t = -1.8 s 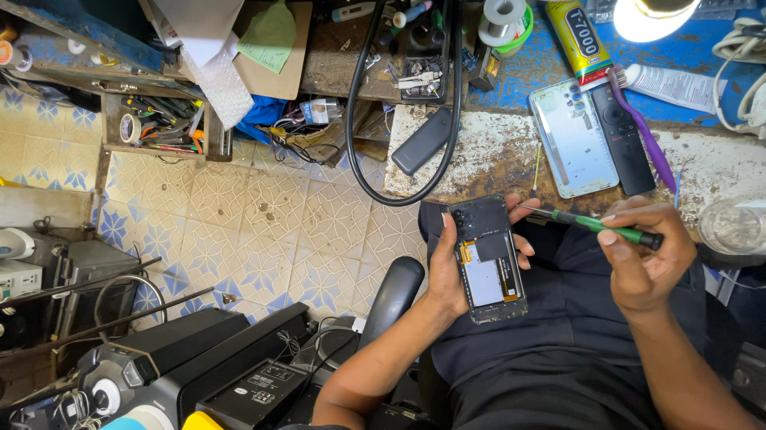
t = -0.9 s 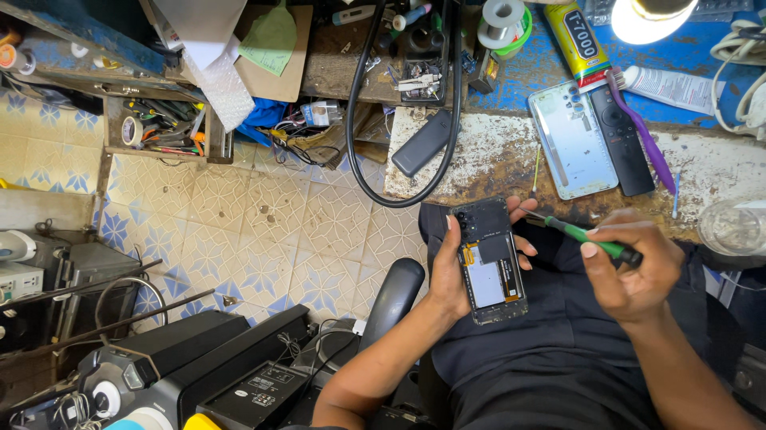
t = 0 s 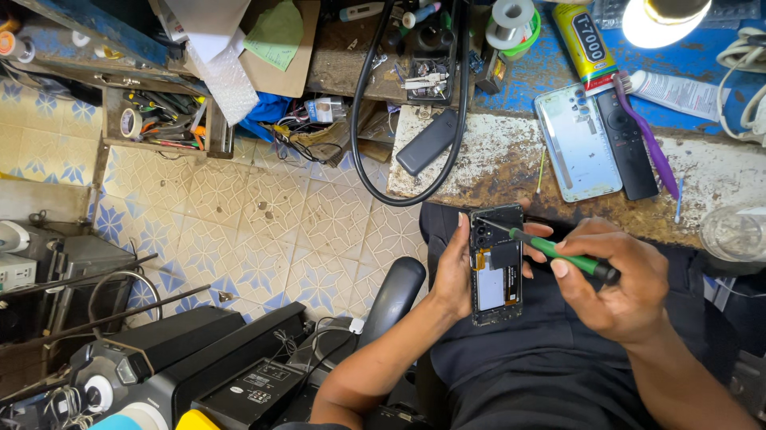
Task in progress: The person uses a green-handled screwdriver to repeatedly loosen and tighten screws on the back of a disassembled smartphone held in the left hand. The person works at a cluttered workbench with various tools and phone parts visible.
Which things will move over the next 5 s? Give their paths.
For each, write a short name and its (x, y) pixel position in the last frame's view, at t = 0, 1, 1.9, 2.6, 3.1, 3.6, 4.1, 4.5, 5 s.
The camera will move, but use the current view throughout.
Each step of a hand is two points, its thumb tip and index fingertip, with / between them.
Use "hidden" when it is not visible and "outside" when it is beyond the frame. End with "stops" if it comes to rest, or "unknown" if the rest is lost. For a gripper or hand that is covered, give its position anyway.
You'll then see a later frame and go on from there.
green-handled screwdriver: (547, 247) (545, 246) (554, 229) (558, 231) (560, 234) (558, 232) (560, 234) (563, 231) (649, 173)
left hand: (464, 215)/(531, 205) (465, 216)/(522, 197) (469, 216)/(509, 192) (475, 216)/(512, 193) (478, 218)/(515, 195) (478, 218)/(516, 196) (481, 220)/(519, 200) (479, 219)/(519, 200) (460, 210)/(510, 193)
right hand: (559, 261)/(564, 248) (557, 260)/(562, 248) (570, 235)/(586, 231) (575, 245)/(589, 225) (571, 246)/(593, 233) (576, 242)/(591, 231) (575, 249)/(595, 231) (577, 245)/(584, 223) (662, 167)/(672, 176)

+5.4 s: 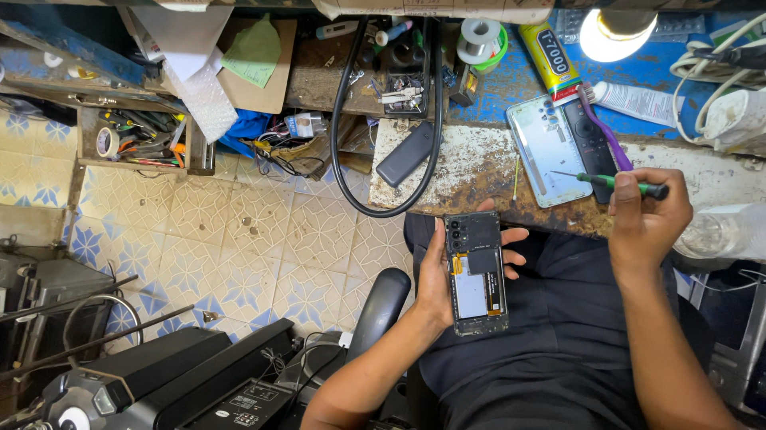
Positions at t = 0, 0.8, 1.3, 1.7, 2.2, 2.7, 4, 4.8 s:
green-handled screwdriver: (609, 182) (578, 219) (540, 240) (534, 241) (533, 240) (534, 241) (530, 252) (525, 254)
right hand: (624, 173)/(629, 183) (609, 222)/(614, 214) (562, 233)/(566, 230) (551, 237)/(556, 234) (550, 234)/(554, 233) (551, 234)/(555, 234) (544, 256)/(550, 250) (538, 257)/(541, 251)

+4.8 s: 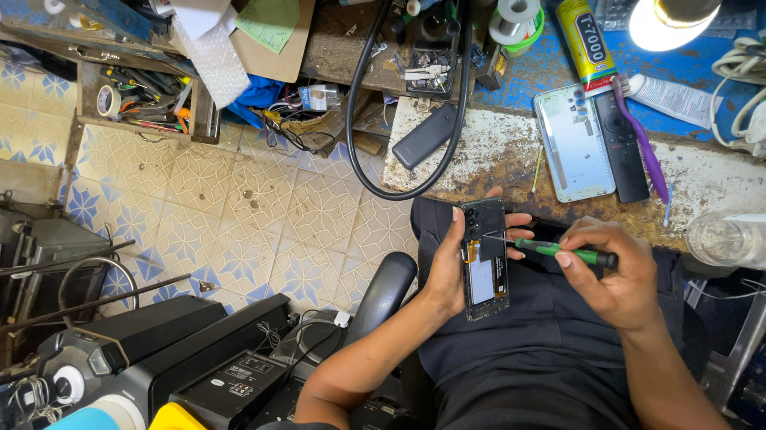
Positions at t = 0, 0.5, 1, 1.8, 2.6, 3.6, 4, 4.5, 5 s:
right hand: (563, 253)/(567, 247) (552, 265)/(559, 241) (558, 267)/(567, 233) (566, 256)/(574, 244) (561, 260)/(569, 242) stops

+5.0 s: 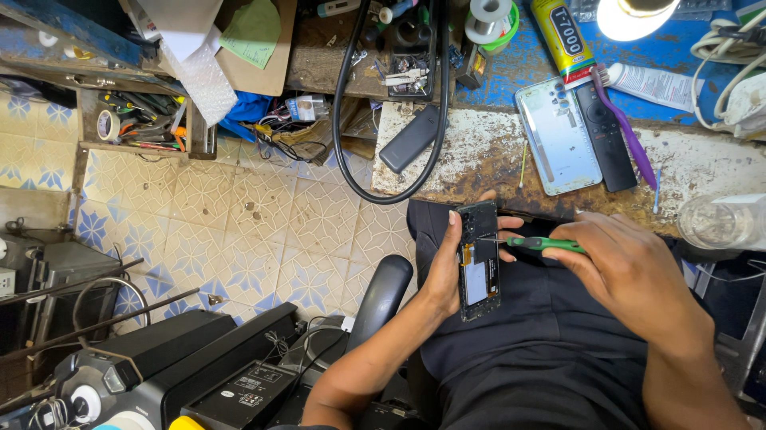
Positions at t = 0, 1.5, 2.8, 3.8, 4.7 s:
green-handled screwdriver: (542, 242) (627, 166) (592, 162) (655, 160) (634, 153)
right hand: (548, 259)/(559, 240) (614, 173)/(605, 170) (599, 177)/(587, 145) (676, 143)/(656, 149) (651, 144)/(650, 150)

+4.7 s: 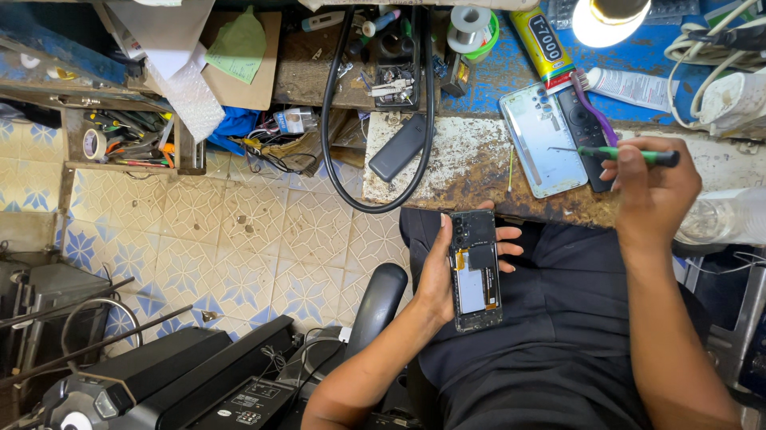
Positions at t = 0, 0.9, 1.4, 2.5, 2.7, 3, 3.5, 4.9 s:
green-handled screwdriver: (613, 153) (519, 242) (513, 242) (541, 219) (565, 208) (562, 214) (556, 219) (547, 232)
left hand: (444, 216)/(493, 205) (434, 216)/(494, 203) (433, 216)/(493, 203) (422, 215)/(481, 201) (423, 215)/(486, 203) (421, 218)/(487, 201) (419, 217)/(486, 200) (436, 221)/(489, 202)
right hand: (628, 144)/(629, 149) (537, 237)/(539, 234) (531, 241)/(531, 234) (559, 226)/(566, 215) (583, 213)/(590, 208) (575, 221)/(585, 213) (571, 224)/(576, 217) (558, 240)/(562, 232)

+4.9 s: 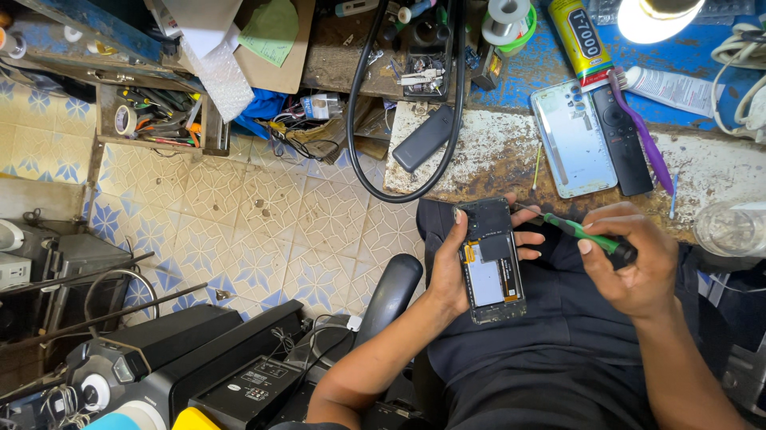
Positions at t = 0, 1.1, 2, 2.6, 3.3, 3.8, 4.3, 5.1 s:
green-handled screwdriver: (576, 231) (580, 252) (563, 242) (565, 240) stops
right hand: (586, 239)/(591, 232) (587, 256)/(591, 250) (569, 252)/(578, 233) (575, 258)/(583, 236) (576, 248)/(590, 235) (574, 246)/(593, 238) stops

